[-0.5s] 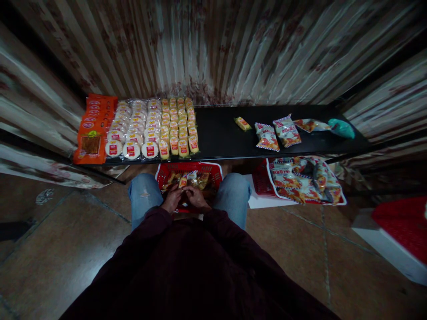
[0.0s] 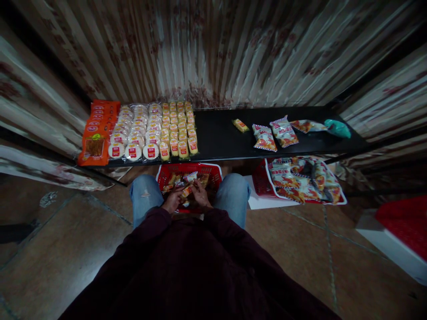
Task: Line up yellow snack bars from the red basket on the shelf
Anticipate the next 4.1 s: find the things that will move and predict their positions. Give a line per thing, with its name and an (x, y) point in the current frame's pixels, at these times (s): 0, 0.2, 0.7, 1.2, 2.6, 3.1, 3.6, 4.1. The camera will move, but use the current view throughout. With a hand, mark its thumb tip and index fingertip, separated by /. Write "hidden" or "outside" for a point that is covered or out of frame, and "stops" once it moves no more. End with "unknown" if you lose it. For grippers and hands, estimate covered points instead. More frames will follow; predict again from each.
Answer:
yellow snack bar: (187, 190) (186, 192) (188, 185) (192, 182) (190, 183) (190, 184) (192, 186) (196, 180)
left hand: (184, 193)/(185, 188) (183, 190)/(184, 187) (187, 189)/(187, 185) (194, 187)/(192, 182) (191, 187)/(190, 183) stops
right hand: (191, 186)/(191, 182) (191, 186)/(190, 186) (192, 191)/(192, 188) (195, 187)/(195, 185) (197, 191)/(195, 183) (198, 190)/(195, 184) stops

